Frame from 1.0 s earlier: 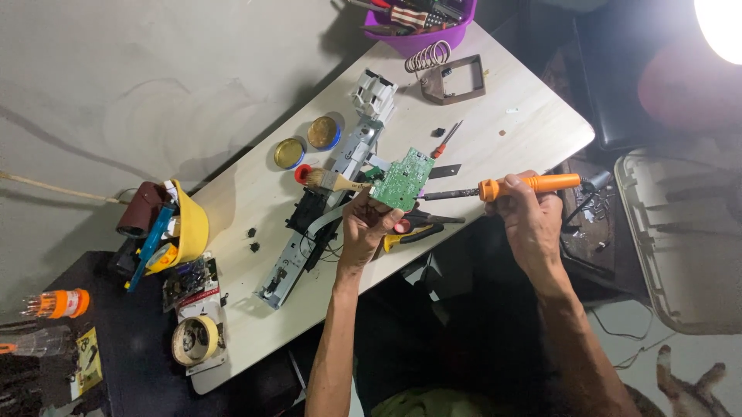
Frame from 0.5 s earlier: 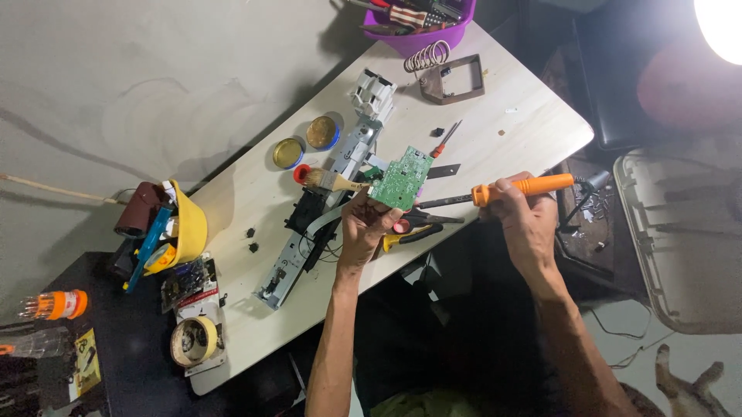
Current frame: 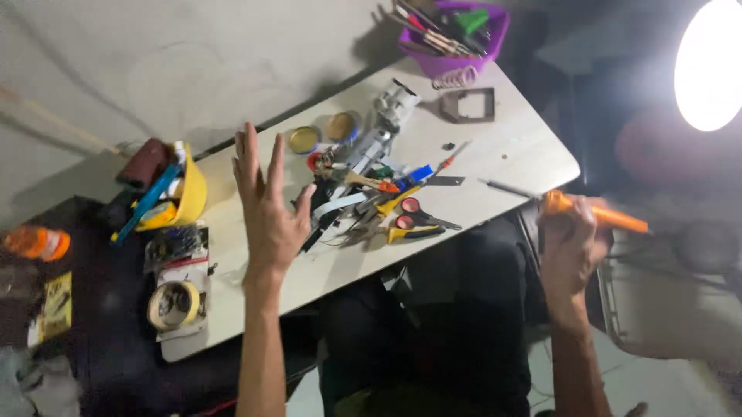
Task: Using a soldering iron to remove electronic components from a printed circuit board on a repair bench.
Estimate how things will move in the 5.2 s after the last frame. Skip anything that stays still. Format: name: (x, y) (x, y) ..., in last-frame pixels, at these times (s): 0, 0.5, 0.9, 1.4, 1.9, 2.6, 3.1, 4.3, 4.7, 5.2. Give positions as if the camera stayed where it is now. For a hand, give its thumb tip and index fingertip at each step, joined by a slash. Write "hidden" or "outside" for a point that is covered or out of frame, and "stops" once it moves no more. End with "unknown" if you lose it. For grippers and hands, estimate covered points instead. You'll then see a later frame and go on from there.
green printed circuit board: (329, 163) (329, 163) (329, 163) (329, 163) (329, 163) (329, 163) (329, 163) (311, 161) (289, 164) (337, 233)
orange soldering iron: (573, 207) (517, 271) (501, 297) (493, 287) (484, 274) (489, 273) (500, 271) (509, 264) stops
left hand: (312, 177)/(282, 134) (340, 318)/(339, 331) (359, 340)/(354, 331) (282, 351)/(274, 326) (300, 332)/(287, 312) (323, 315)/(319, 300) (334, 290)/(310, 260) (329, 176)/(306, 135) (289, 177)/(283, 145) (300, 235)/(340, 240)
right hand: (581, 198)/(578, 207) (520, 268)/(523, 260) (493, 299)/(500, 274) (490, 296)/(494, 265) (483, 278)/(490, 253) (486, 276)/(494, 250) (500, 274)/(505, 250) (511, 268)/(513, 247) stops

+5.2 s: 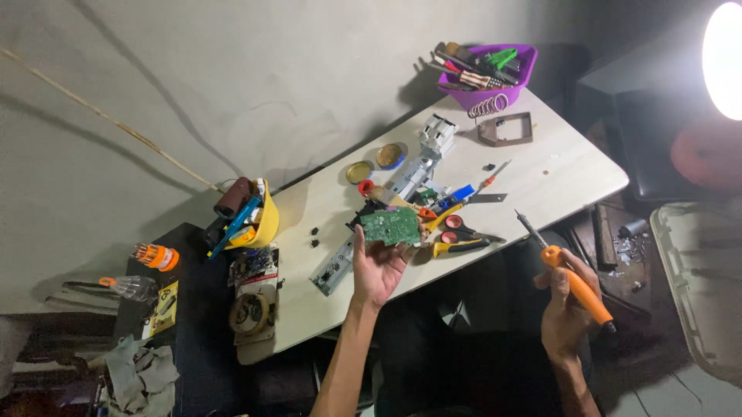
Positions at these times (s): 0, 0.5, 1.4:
green printed circuit board: (390, 227) (415, 251) (432, 263)
left hand: (358, 226)/(392, 234) (382, 247)/(411, 231) (418, 277)/(429, 232)

